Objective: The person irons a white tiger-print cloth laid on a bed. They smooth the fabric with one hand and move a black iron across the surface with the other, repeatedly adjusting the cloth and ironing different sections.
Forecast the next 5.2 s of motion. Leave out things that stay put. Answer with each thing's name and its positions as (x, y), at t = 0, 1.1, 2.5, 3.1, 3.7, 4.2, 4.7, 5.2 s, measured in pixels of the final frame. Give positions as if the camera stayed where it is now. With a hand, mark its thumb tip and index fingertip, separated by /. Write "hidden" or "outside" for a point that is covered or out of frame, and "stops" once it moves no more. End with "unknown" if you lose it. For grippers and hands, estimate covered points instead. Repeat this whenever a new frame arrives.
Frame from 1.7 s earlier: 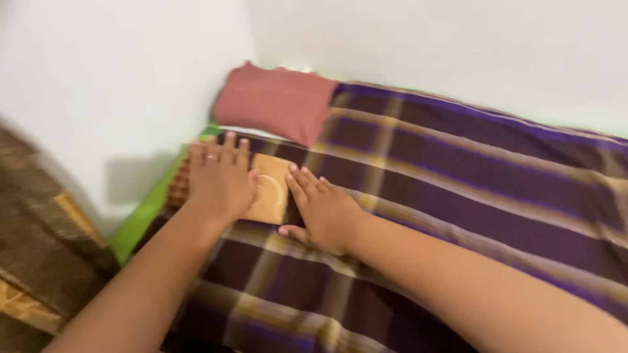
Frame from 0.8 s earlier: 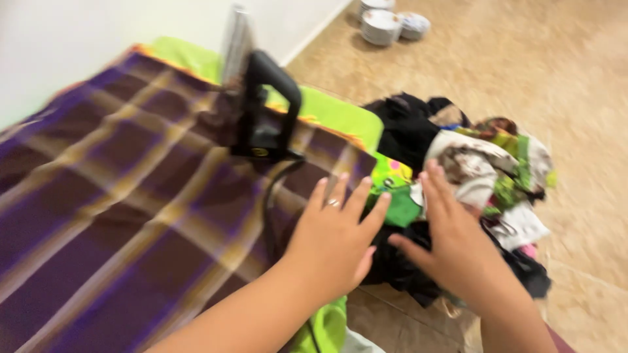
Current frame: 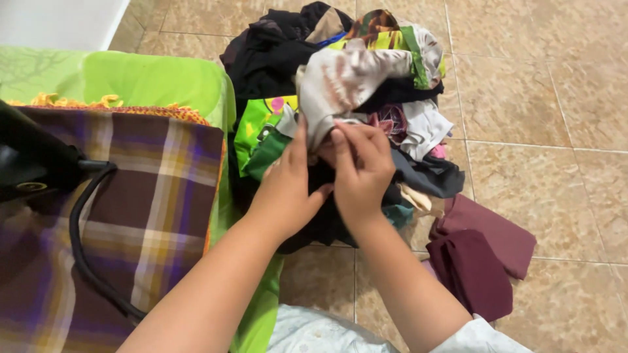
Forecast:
white tiger-print cloth: (348, 83) hidden outside outside outside outside outside outside
black iron: (34, 157) hidden hidden hidden hidden hidden outside outside
right hand: (336, 134)/(337, 124) outside outside outside outside unknown

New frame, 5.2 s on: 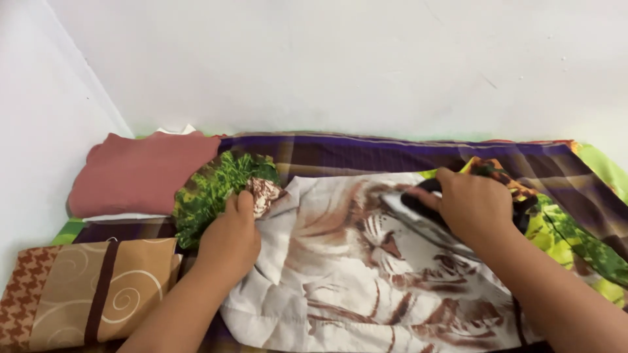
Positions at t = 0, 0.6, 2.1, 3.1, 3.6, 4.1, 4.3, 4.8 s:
white tiger-print cloth: (373, 260) (361, 232) (353, 264) (348, 285) (349, 275) (354, 262) (351, 265) (357, 262)
black iron: (446, 214) (399, 266) (392, 261) (323, 250) (353, 246) (455, 215) (431, 242) (418, 248)
left hand: (249, 226)/(249, 208) (298, 246)/(297, 211) (263, 228)/(263, 201) (250, 227)/(251, 197) (253, 227)/(255, 199) (266, 229)/(259, 196) stops
right hand: (411, 198)/(454, 195) (352, 288)/(391, 257) (377, 270)/(412, 246) (306, 266)/(343, 235) (337, 256)/(362, 235) (438, 199)/(482, 193) (417, 238)/(456, 231) (394, 241)/(458, 237)

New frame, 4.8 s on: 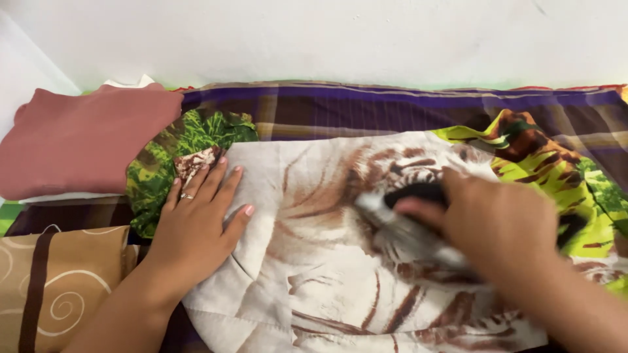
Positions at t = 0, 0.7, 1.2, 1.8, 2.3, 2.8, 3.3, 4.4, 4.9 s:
black iron: (432, 224) (475, 172) (453, 229) (498, 198) (419, 271) (486, 190) (403, 258) (388, 280) (477, 184)
right hand: (403, 216)/(480, 209) (448, 147)/(511, 164) (431, 241)/(482, 225) (459, 169)/(537, 177) (400, 307)/(446, 261) (460, 161)/(531, 175) (389, 287)/(434, 245) (367, 309)/(414, 259) (455, 164)/(504, 156)

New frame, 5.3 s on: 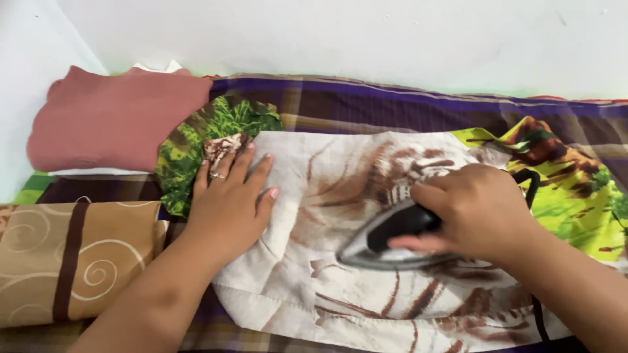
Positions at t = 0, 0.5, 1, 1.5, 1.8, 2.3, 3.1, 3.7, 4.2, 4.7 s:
white tiger-print cloth: (368, 235) (370, 238) (374, 246) (364, 241) (349, 243) (314, 229) (324, 230) (323, 233) (325, 236) (318, 240)
black iron: (412, 233) (395, 185) (379, 228) (401, 176) (399, 178) (395, 180) (396, 180) (397, 181) (398, 182) (402, 181)
left hand: (272, 190)/(270, 157) (231, 181)/(191, 155) (178, 175)/(177, 161) (147, 130)/(143, 119) (40, 107)/(65, 95) outside (61, 153)/outside outside (54, 137)/(46, 117) unknown
right hand: (392, 241)/(438, 210) (372, 188)/(405, 173) (357, 246)/(393, 210) (370, 164)/(426, 162) (370, 166)/(425, 164) (368, 166)/(423, 161) (367, 166)/(423, 162) (370, 167)/(427, 163) (372, 169)/(428, 166) (375, 167)/(432, 164)

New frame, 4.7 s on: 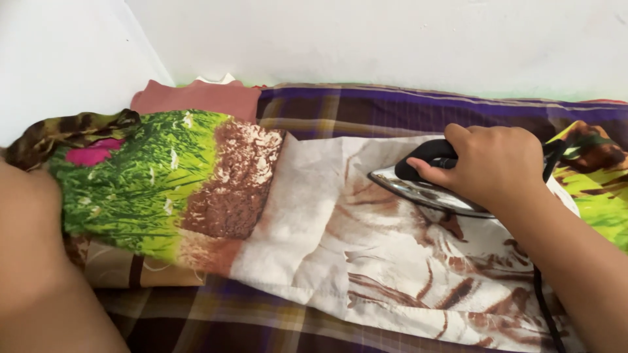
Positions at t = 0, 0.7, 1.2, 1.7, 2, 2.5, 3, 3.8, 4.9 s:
white tiger-print cloth: (355, 233) (346, 238) (336, 244) (331, 240) (331, 245) (328, 247) (336, 244) (353, 240) (351, 238)
black iron: (440, 178) (449, 181) (385, 198) (368, 290) (404, 197) (349, 290) (352, 170) (592, 198) (540, 167)
right hand: (412, 165)/(471, 162) (418, 169)/(477, 166) (342, 193)/(400, 180) outside/(380, 282) (364, 188)/(428, 178) (328, 338)/(356, 262) (320, 162)/(365, 148) (571, 176)/outside (509, 132)/(577, 110)

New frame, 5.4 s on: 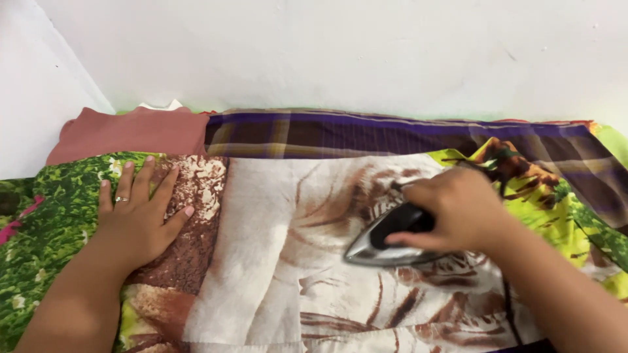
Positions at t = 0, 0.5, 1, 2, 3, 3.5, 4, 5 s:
white tiger-print cloth: (309, 250) (304, 252) (303, 259) (303, 250) (296, 256) (300, 254) (301, 257) (290, 261)
black iron: (407, 235) (428, 199) (421, 208) (468, 177) (374, 249) (455, 180) (358, 281) (417, 207)
right hand: (387, 243)/(424, 219) (393, 177)/(453, 181) (403, 207)/(440, 200) (440, 147)/(493, 155) (339, 237)/(391, 223) (428, 154)/(478, 162) (331, 302)/(370, 268) (406, 202)/(440, 197)

